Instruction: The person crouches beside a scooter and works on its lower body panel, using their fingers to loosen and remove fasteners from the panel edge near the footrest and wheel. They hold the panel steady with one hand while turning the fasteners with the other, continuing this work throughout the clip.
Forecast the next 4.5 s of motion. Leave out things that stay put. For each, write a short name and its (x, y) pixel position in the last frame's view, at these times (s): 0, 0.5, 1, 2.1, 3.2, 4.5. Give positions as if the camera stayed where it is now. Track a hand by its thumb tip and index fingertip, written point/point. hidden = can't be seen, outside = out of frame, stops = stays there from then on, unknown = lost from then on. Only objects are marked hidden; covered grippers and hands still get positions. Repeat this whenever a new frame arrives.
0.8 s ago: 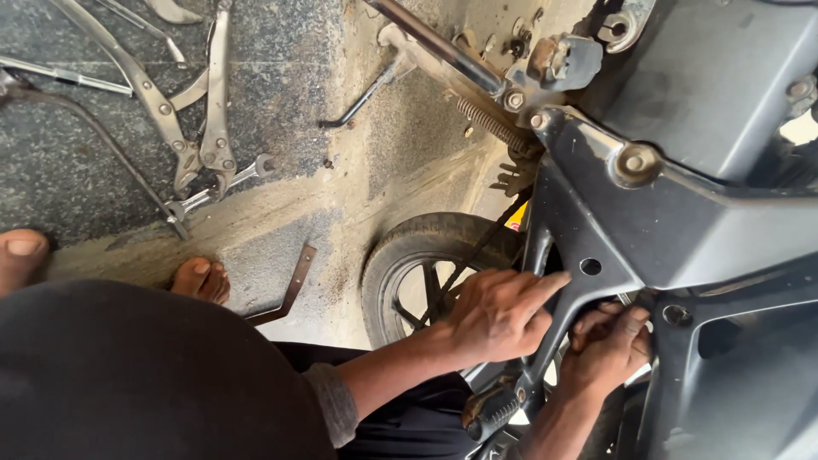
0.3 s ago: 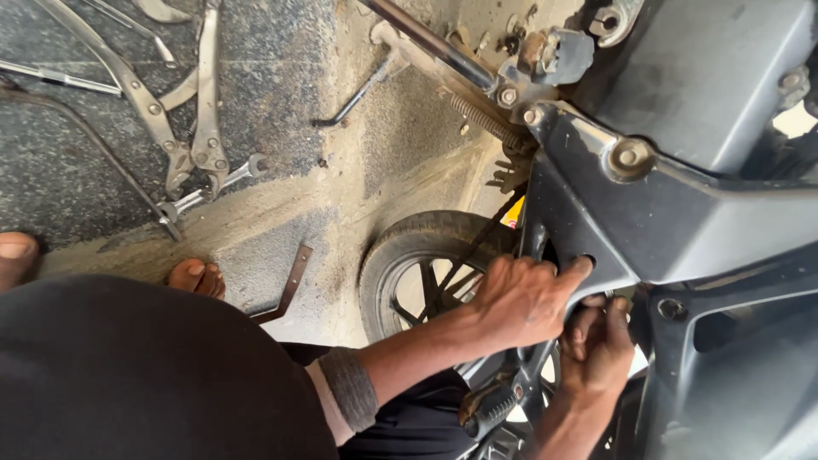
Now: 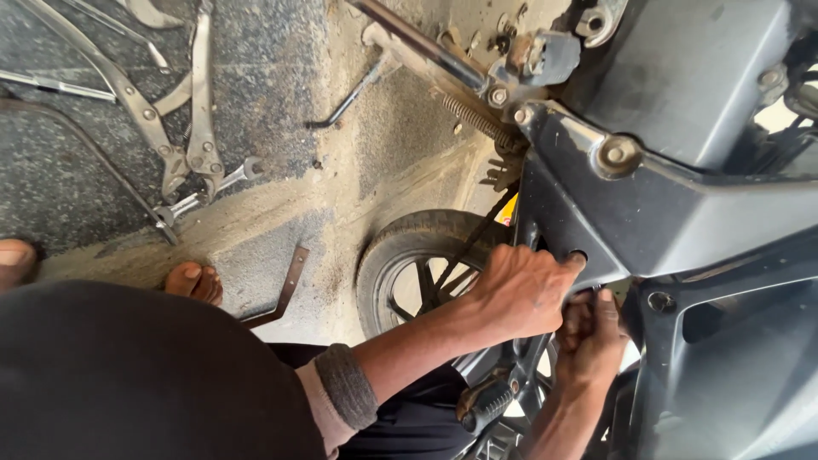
left hand: (544, 298)/(565, 255) (542, 291)/(550, 273) (541, 294)/(548, 275) (556, 292)/(548, 280) (511, 271)/(510, 253) (559, 286)/(548, 297)
right hand: (608, 292)/(580, 303) (592, 289)/(598, 294) (547, 310)/(593, 292) (535, 305)/(603, 294) (542, 300)/(605, 291) (545, 299)/(607, 300)

